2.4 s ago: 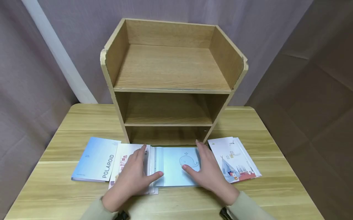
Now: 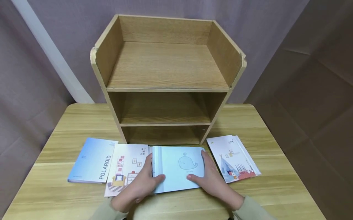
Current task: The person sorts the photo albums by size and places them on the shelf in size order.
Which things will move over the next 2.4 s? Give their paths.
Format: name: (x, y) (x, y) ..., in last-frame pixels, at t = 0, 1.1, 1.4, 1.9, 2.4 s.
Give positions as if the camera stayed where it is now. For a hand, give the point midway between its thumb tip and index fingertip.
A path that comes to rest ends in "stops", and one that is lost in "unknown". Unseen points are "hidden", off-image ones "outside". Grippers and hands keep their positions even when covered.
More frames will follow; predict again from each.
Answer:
large light blue whale album: (178, 169) (171, 162) (170, 162) (170, 158) (173, 151)
left hand: (167, 162) (152, 155) (150, 154) (146, 151) (146, 148)
right hand: (201, 162) (202, 158) (200, 162) (202, 157) (209, 149)

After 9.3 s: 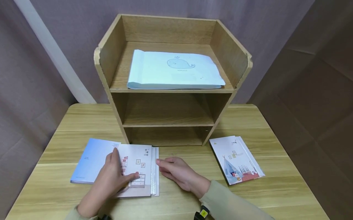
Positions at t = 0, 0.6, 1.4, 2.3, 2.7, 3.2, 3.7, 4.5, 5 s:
white album with yellow armchair illustration: (135, 170) (137, 172) (157, 173) (166, 152) (166, 147) (162, 140) (153, 128) (150, 123) (148, 122)
left hand: (134, 161) (135, 163) (148, 160) (163, 162) (161, 154) (155, 147) (146, 135) (139, 134) (139, 137)
right hand: (166, 161) (165, 163) (175, 159) (187, 141) (189, 135) (184, 140) (181, 140) (176, 140) (173, 139)

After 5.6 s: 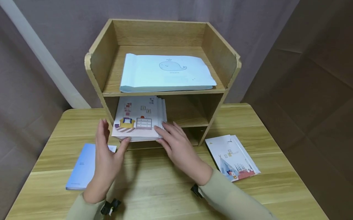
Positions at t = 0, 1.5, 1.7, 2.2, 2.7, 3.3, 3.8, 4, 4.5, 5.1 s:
white album with teepee illustration: (232, 158) (232, 158) (232, 158) (232, 158) (232, 158) (232, 158) (229, 157) (229, 158) (223, 157) (225, 158)
left hand: (124, 130) (129, 126) (127, 132) (132, 144) (164, 148) (195, 157) (216, 163) (217, 161) (220, 160) (221, 162)
right hand: (162, 134) (167, 123) (174, 129) (196, 147) (222, 152) (235, 149) (244, 149) (247, 150) (243, 154) (241, 156)

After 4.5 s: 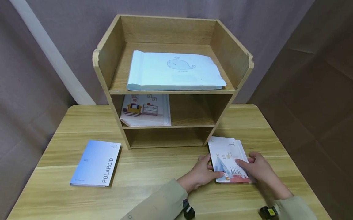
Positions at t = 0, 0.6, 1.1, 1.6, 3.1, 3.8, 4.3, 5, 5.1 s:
white album with teepee illustration: (230, 159) (232, 160) (235, 165) (236, 167) (193, 152) (190, 136) (188, 129) (191, 121) (190, 120)
left hand: (225, 162) (226, 163) (224, 164) (228, 170) (185, 154) (178, 137) (177, 130) (183, 130) (182, 130)
right hand: (249, 156) (246, 158) (249, 159) (251, 160) (212, 144) (212, 145) (205, 150) (209, 137) (209, 138)

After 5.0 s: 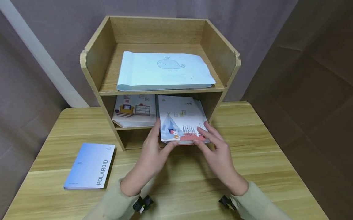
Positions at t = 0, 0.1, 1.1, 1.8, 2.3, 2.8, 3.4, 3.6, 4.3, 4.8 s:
white album with teepee illustration: (182, 120) (182, 119) (181, 111) (180, 108) stops
left hand: (175, 129) (175, 129) (174, 123) (173, 116) (176, 125) (171, 139) (152, 151) (143, 154) (110, 154) (98, 157)
right hand: (202, 135) (202, 136) (202, 126) (204, 120) (204, 127) (194, 138) (176, 145) (168, 148) (145, 156) (131, 154)

